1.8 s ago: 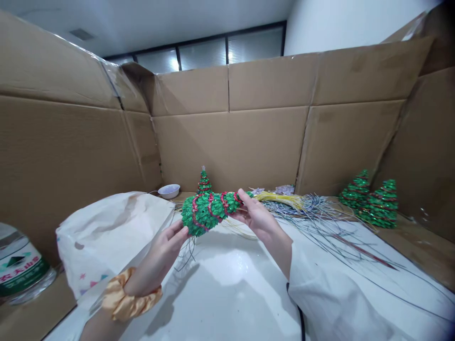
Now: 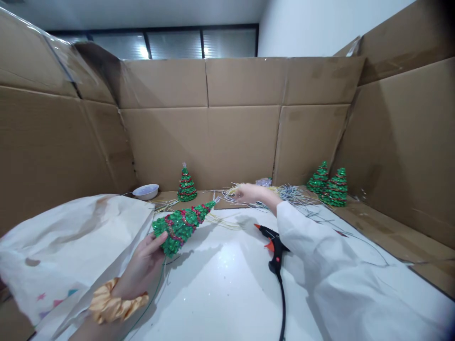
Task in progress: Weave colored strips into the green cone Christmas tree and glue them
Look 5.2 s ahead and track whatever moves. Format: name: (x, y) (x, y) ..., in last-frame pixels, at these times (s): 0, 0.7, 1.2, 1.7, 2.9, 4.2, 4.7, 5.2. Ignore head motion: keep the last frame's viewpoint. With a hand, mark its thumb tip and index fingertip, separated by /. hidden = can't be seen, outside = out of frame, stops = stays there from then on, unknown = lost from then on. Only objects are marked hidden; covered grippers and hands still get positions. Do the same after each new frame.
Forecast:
green cone Christmas tree with red garland: (181, 225) (184, 223) (185, 225) (186, 225) (190, 235) (186, 240) stops
yellow and white wire strip pair: hidden (237, 189) (228, 172) (222, 157) (211, 215) (199, 236) (198, 232) (197, 236)
left hand: (171, 230)/(176, 220) (183, 245)/(181, 232) (180, 242)/(180, 226) (179, 238)/(180, 225) (182, 244)/(184, 229) (185, 245)/(187, 230) (185, 246)/(187, 232) (185, 246)/(187, 236)
right hand: (233, 198)/(236, 199) (233, 206)/(235, 205) (255, 183)/(247, 180) (243, 175)/(247, 185) (229, 207)/(219, 212) (205, 234)/(202, 239) (205, 233)/(194, 235) (200, 236)/(197, 239)

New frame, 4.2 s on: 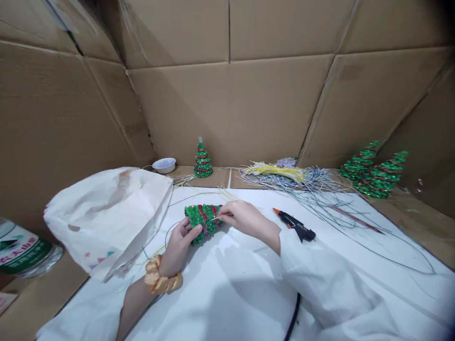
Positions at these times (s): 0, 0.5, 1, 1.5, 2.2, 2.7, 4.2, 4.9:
right hand: (222, 217)/(219, 221) (222, 216)/(211, 216) (217, 217)/(214, 220) (219, 219)/(216, 221) (220, 221)/(218, 223) (218, 221)/(216, 220) (229, 215)/(226, 218) (225, 214)/(227, 214)

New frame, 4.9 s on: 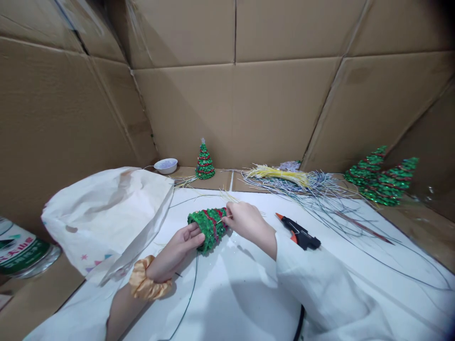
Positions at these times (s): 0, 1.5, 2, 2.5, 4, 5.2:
yellow and white wire strip pair: (220, 222) (221, 224) (219, 225) (222, 222) (190, 245) (181, 255)
left hand: (207, 234)/(213, 215) (202, 232)/(212, 222) (202, 230)/(212, 226) (200, 230)/(212, 222) (189, 220)/(203, 227) (203, 240)/(213, 221)
right hand: (226, 218)/(228, 218) (231, 219)/(229, 223) (231, 221)/(229, 226) (237, 214)/(236, 219) (231, 220)/(230, 227) (230, 224)/(221, 224)

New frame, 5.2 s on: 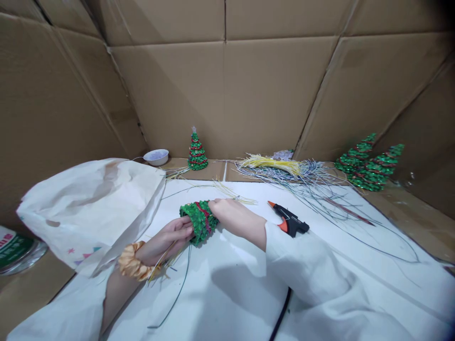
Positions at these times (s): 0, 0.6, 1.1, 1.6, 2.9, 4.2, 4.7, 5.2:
yellow and white wire strip pair: (173, 244) (170, 254) (172, 260) (180, 258) (187, 258) (187, 262) (185, 257) (181, 254)
left hand: (195, 230)/(205, 210) (196, 228)/(205, 212) (201, 228)/(205, 212) (201, 223)/(207, 215) (204, 222)/(209, 215) (210, 222)/(214, 210) (206, 221)/(214, 212) (201, 230)/(210, 215)

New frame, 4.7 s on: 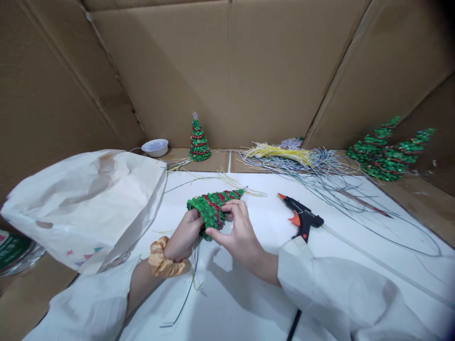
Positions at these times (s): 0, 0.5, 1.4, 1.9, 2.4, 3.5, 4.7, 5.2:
green cone Christmas tree with red garland: (213, 208) (212, 207) (212, 207) (214, 206) (212, 207) (213, 207) (221, 209) (234, 208)
yellow and white wire strip pair: (194, 256) (189, 254) (194, 259) (194, 259) (199, 261) (198, 264) (198, 235) (222, 231)
left hand: (215, 217)/(222, 206) (209, 228)/(217, 210) (210, 223)/(217, 214) (213, 222)/(216, 225) (212, 220)/(218, 218) (213, 218)/(219, 211) (234, 235)/(237, 228) (233, 238)/(248, 228)
right hand: (210, 229)/(221, 212) (212, 228)/(220, 211) (211, 229)/(221, 211) (213, 229)/(221, 212) (214, 226)/(223, 207) (239, 198)/(246, 209) (226, 228)/(224, 195) (250, 223)/(242, 201)

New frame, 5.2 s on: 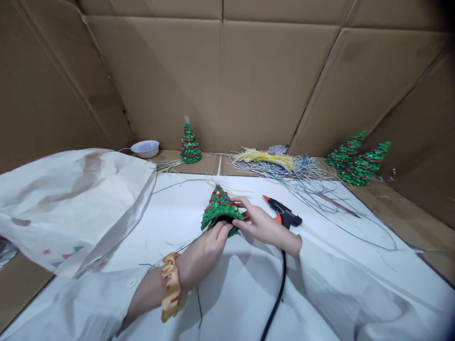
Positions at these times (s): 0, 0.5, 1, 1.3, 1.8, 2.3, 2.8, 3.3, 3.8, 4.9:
yellow and white wire strip pair: (208, 230) (209, 229) (216, 226) (218, 230) (226, 255) (237, 263) (232, 249) (221, 254) (218, 239) (207, 239)
black and orange hot glue gun: (284, 214) (284, 214) (284, 215) (291, 209) (287, 210) (300, 227) (278, 252) (264, 259) (248, 247) (223, 244)
left hand: (218, 237)/(233, 228) (222, 245)/(229, 238) (220, 241)/(227, 234) (220, 240)/(225, 234) (231, 236)/(235, 233) (236, 236)/(239, 232) (227, 241)/(234, 232) (221, 240)/(230, 232) (217, 242)/(224, 235) (213, 233)/(216, 234)
right hand: (234, 223)/(227, 202) (241, 228)/(239, 203) (282, 234)/(278, 234) (285, 229)/(289, 230) (284, 226)/(286, 219) (287, 235)/(288, 240) (273, 260)/(278, 262) (267, 263)/(261, 256) (260, 258)/(255, 256) (250, 243)/(243, 246)

